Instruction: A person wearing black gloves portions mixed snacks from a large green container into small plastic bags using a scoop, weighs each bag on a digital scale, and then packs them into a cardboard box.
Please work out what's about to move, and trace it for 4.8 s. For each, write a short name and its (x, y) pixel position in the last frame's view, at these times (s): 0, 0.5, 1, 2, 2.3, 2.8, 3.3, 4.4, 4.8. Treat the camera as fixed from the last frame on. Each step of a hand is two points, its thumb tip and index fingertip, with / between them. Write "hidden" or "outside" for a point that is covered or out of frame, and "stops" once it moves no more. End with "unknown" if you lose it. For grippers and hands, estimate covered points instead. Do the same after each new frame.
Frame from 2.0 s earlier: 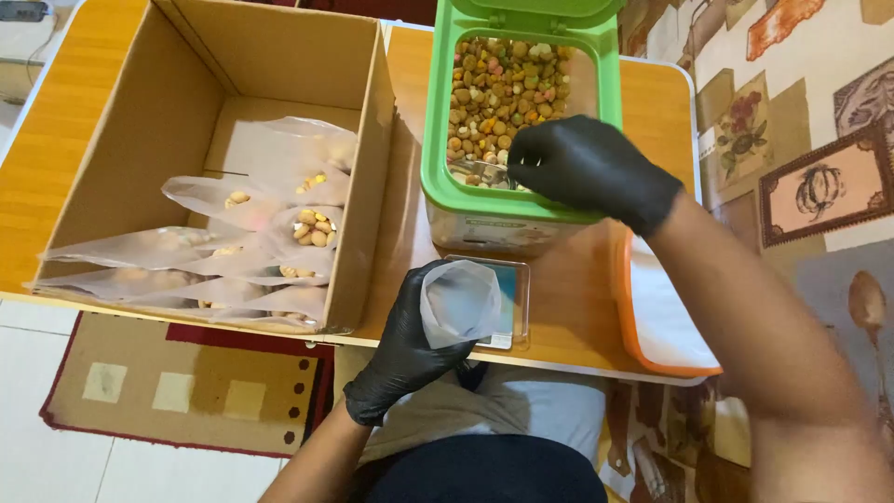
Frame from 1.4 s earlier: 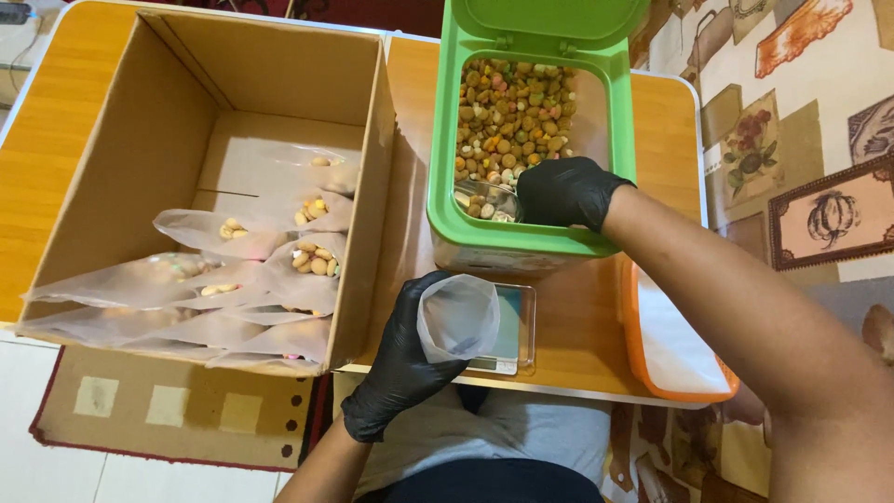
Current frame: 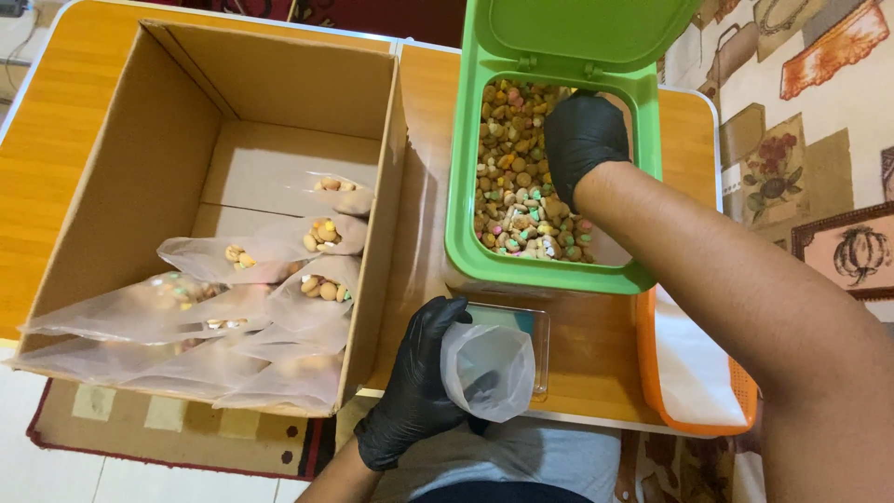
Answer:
metal scoop: (562, 98) (546, 122) (527, 101) (514, 132) (531, 159) (539, 132) (522, 195) (513, 143) (523, 177)
small translucent plastic bag: (487, 370) (486, 342) (489, 347) (493, 348) (491, 348) (487, 343) stops
left hand: (499, 382)/(460, 306) (495, 363)/(454, 277) (500, 372)/(454, 282) (501, 376)/(455, 287) (497, 374)/(455, 286) stops
right hand: (578, 149)/(577, 157) (568, 172)/(563, 175) (553, 145)/(549, 140) (550, 154)/(542, 156) (575, 171)/(575, 183) (579, 125)/(581, 139) (578, 183)/(577, 200) (558, 144)/(556, 152) (576, 171)/(569, 177)

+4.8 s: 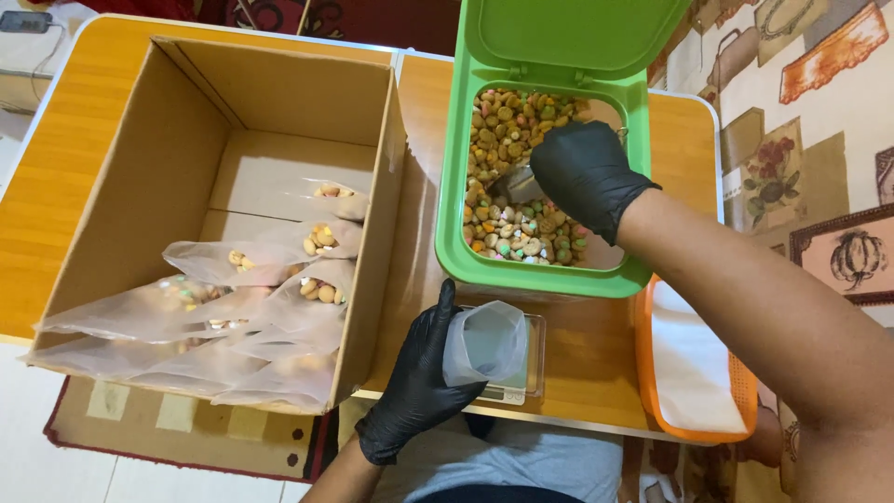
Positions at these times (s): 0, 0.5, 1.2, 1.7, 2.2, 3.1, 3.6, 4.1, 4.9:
metal scoop: (520, 183) (521, 197) (516, 220) (509, 222) (494, 228) (502, 223) (515, 177) (541, 133) (583, 159)
small translucent plastic bag: (485, 344) (485, 343) (485, 343) (486, 341) (485, 343) (475, 353) (459, 333) (481, 276) (539, 210)
left hand: (489, 374)/(447, 289) (490, 374)/(448, 287) (491, 373)/(449, 287) (492, 373)/(449, 286) (491, 374)/(449, 286) (485, 390)/(443, 293) (478, 366)/(411, 276) (484, 323)/(429, 219) (525, 257)/(492, 159)
right hand: (571, 177)/(564, 183) (573, 186)/(573, 194) (537, 216)/(562, 224) (519, 234)/(553, 225) (506, 242)/(527, 237) (525, 199)/(519, 211) (541, 150)/(524, 159) (559, 96)/(582, 119) (578, 137)/(620, 149)

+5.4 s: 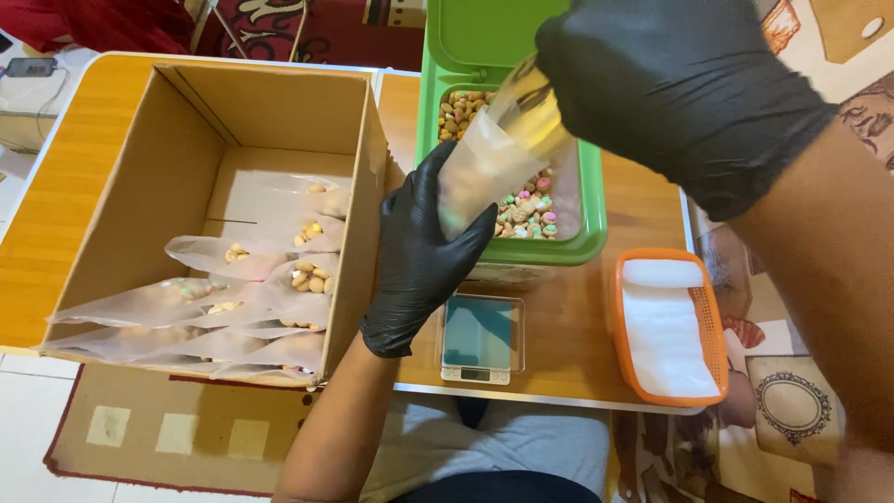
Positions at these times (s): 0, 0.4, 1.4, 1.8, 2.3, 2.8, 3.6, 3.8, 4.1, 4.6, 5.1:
metal scoop: (528, 112) (546, 51) (385, 203) (377, 371) (471, 300) (460, 325) (515, 231) (532, 143) (496, 153) (503, 167) (508, 178)
small translucent plastic bag: (483, 170) (469, 165) (415, 297) (429, 414) (429, 362) (440, 382) (426, 332) (412, 326) (423, 319) (429, 312) (432, 311)
left hand: (496, 208)/(448, 135) (478, 205)/(439, 145) (402, 394)/(381, 352) (391, 375)/(461, 345) (439, 386)/(391, 331) (404, 344)/(444, 325) (381, 326)/(421, 317) (374, 319)/(414, 308) (383, 314)/(420, 301) (389, 305)/(425, 295) (407, 312)/(421, 291)
right hand: (595, 93)/(597, 94) (611, 36)/(599, 103) (406, 249)/(396, 185) (423, 356)/(368, 324) (473, 324)/(443, 253) (461, 344)/(440, 286) (572, 288)/(520, 191) (573, 153)/(558, 149) (547, 141)/(538, 148) (543, 168)/(535, 184) (549, 171)/(541, 192)

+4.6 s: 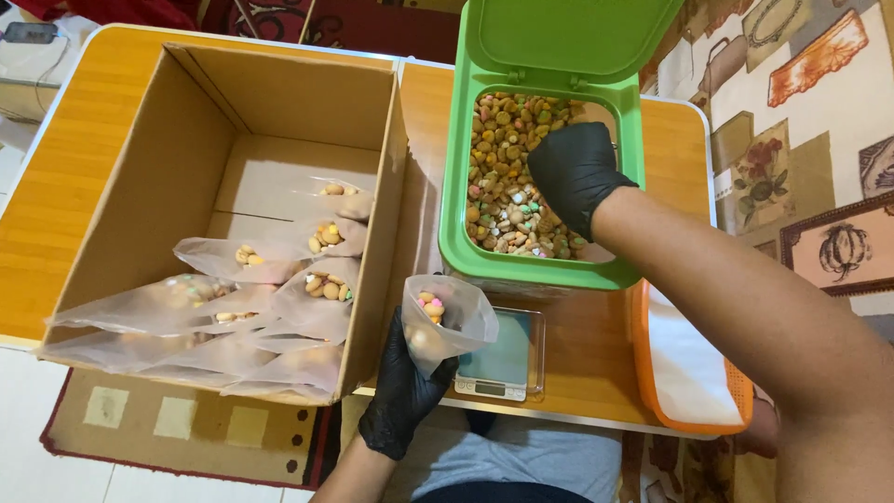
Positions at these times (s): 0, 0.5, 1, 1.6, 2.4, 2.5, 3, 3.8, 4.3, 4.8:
metal scoop: (531, 171) (534, 183) (519, 223) (506, 226) (506, 227) (507, 227) (504, 230) (499, 219) (508, 191) (516, 172)
left hand: (404, 311)/(440, 301) (423, 320)/(437, 297) (462, 358)/(425, 303) (427, 324)/(440, 299) (425, 317)/(443, 300) (442, 340)/(435, 298) (412, 301)/(442, 305) (397, 336)/(427, 320) (400, 338)/(432, 321) (388, 319)/(418, 299)
right hand: (572, 174)/(562, 190) (578, 178)/(568, 199) (546, 233)/(525, 209) (519, 234)/(526, 232) (519, 235)/(501, 225) (517, 237)/(502, 226) (515, 235)/(501, 229) (531, 193)/(493, 195) (544, 159)/(511, 162) (548, 146)/(515, 152)

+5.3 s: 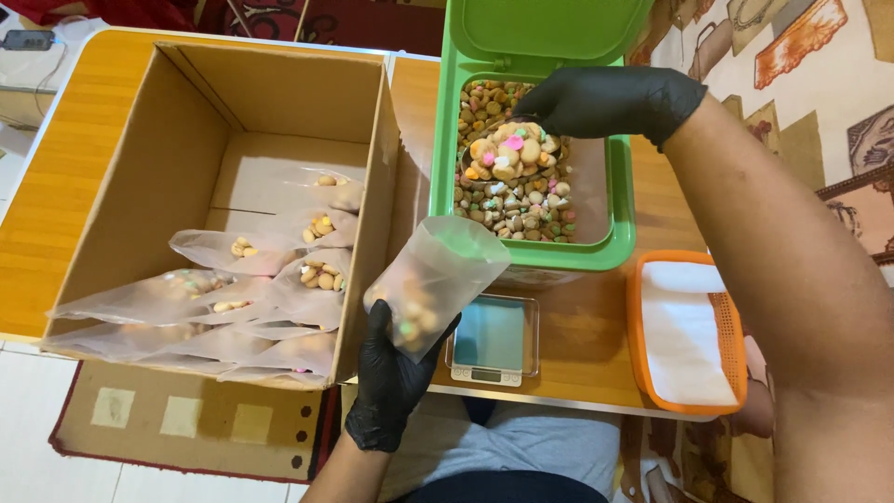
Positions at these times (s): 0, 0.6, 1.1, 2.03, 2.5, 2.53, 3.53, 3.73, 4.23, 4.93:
metal scoop: (513, 149) (530, 137) (562, 153) (594, 117) (573, 145) (570, 152) (576, 142) (553, 146) (508, 214) (539, 238)
small translucent plastic bag: (434, 284) (433, 256) (466, 236) (509, 194) (497, 233) (493, 236) (469, 292) (454, 309) (460, 361) (485, 372)
left hand: (382, 303)/(411, 277) (382, 285)/(404, 263) (421, 256)/(431, 231) (451, 225)/(458, 211) (430, 249)/(465, 224) (429, 253)/(466, 228) (482, 298)/(461, 253) (403, 316)/(437, 281) (485, 389)/(455, 340) (429, 348)/(495, 341)
right hand: (554, 122)/(512, 126) (561, 123)/(524, 123) (600, 115)/(551, 112) (635, 56)/(597, 68) (615, 120)/(556, 117) (620, 122)/(555, 117) (669, 102)/(619, 58) (595, 139)/(603, 104) (537, 213)/(551, 222) (532, 433)/(527, 424)

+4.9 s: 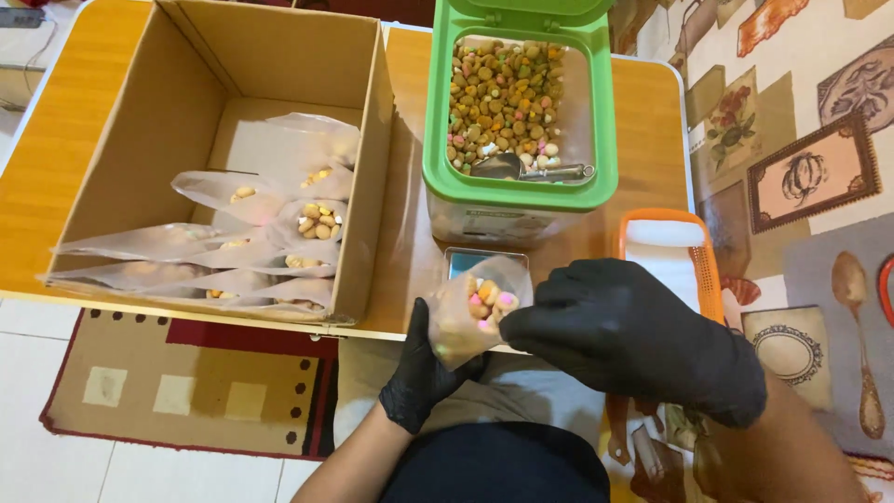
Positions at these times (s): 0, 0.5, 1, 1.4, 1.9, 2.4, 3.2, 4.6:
small translucent plastic bag: (475, 310) (496, 347) (495, 342) (488, 336) (545, 353) (573, 307) (564, 319) (522, 267)
left hand: (421, 299)/(485, 295) (452, 309)/(512, 318) (476, 311)/(508, 320) (485, 350)/(498, 314) (482, 342)/(525, 375) (444, 352)/(449, 326) (429, 304)/(431, 300) (441, 274)/(446, 280)
right hand: (517, 339)/(512, 334) (528, 334)/(516, 289) (528, 388)/(504, 347) (540, 375)/(529, 354) (584, 370)/(572, 359) (613, 335)/(614, 329) (592, 337)/(594, 334) (545, 284)/(541, 278)

